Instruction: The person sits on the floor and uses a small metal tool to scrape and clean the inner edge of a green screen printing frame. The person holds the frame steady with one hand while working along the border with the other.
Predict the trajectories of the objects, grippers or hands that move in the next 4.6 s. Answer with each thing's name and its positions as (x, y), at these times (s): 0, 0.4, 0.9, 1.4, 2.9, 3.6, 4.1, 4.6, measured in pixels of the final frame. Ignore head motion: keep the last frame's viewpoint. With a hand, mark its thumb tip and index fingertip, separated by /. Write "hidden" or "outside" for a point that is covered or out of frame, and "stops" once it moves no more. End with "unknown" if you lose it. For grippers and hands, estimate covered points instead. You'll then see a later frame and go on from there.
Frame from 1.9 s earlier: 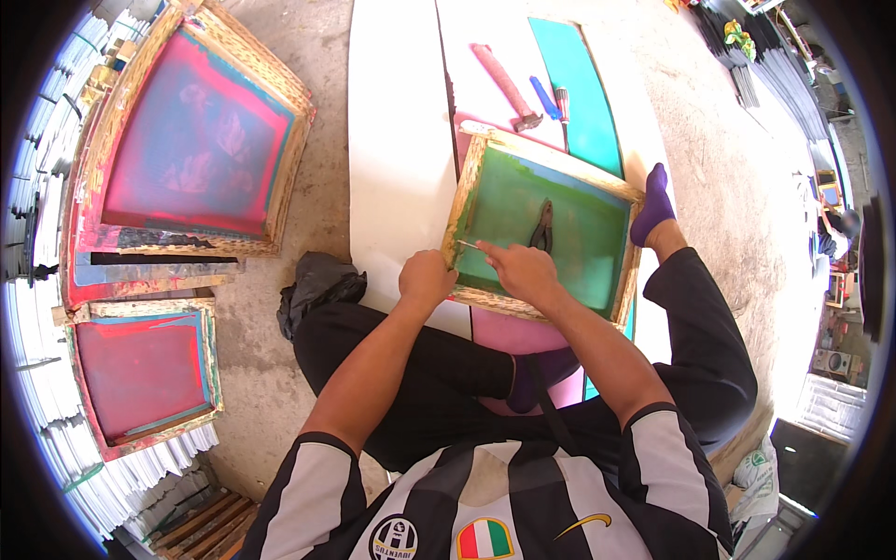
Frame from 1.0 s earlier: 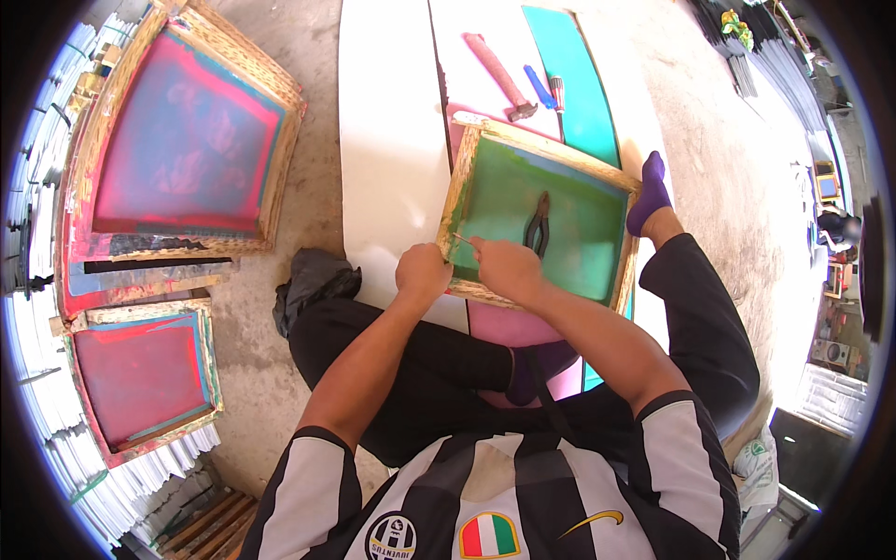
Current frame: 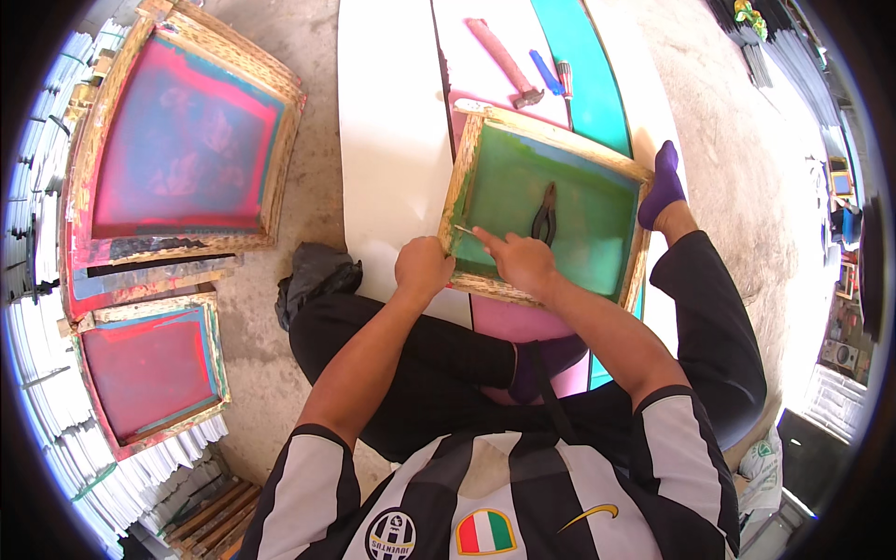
right hand: (491, 254)/(480, 235) (487, 249)/(476, 232) (482, 249)/(474, 231) (490, 235)/(478, 221) (492, 246)/(483, 228) (488, 254)/(478, 232) (489, 248)/(477, 233) (492, 245)/(479, 229)

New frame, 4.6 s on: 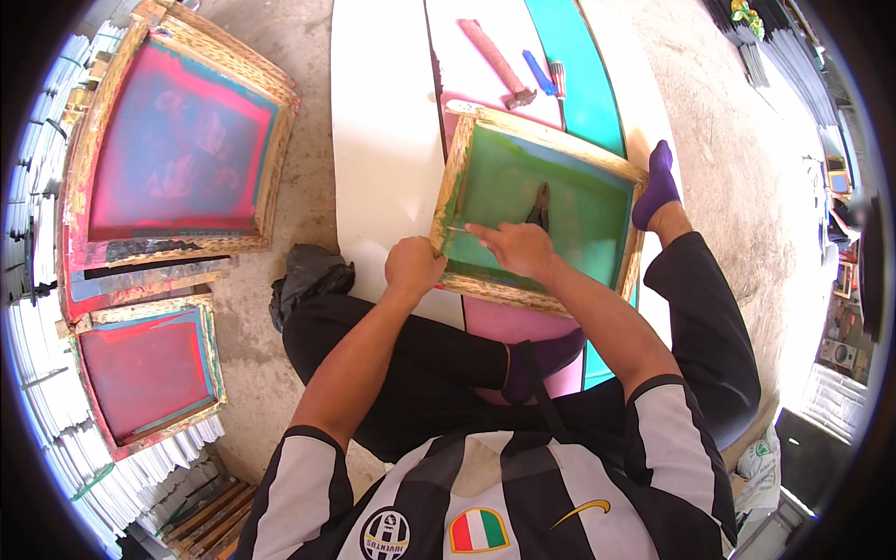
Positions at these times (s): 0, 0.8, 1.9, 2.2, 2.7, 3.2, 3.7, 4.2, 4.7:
small red-handled screwdriver: (468, 231) (475, 231) (462, 213) (463, 215) (461, 216) (460, 214) (463, 215) (471, 218) (473, 222)
left hand: (443, 261)/(427, 259) (441, 260)/(428, 260) (449, 257)/(432, 244) stops
right hand: (485, 245)/(471, 230) (477, 234)/(462, 227) (480, 229)/(465, 210) (482, 233)/(467, 213) (476, 232)/(461, 212) (485, 232)/(463, 214) (480, 229)/(464, 216) (480, 226)/(478, 213) (479, 229)/(475, 220)

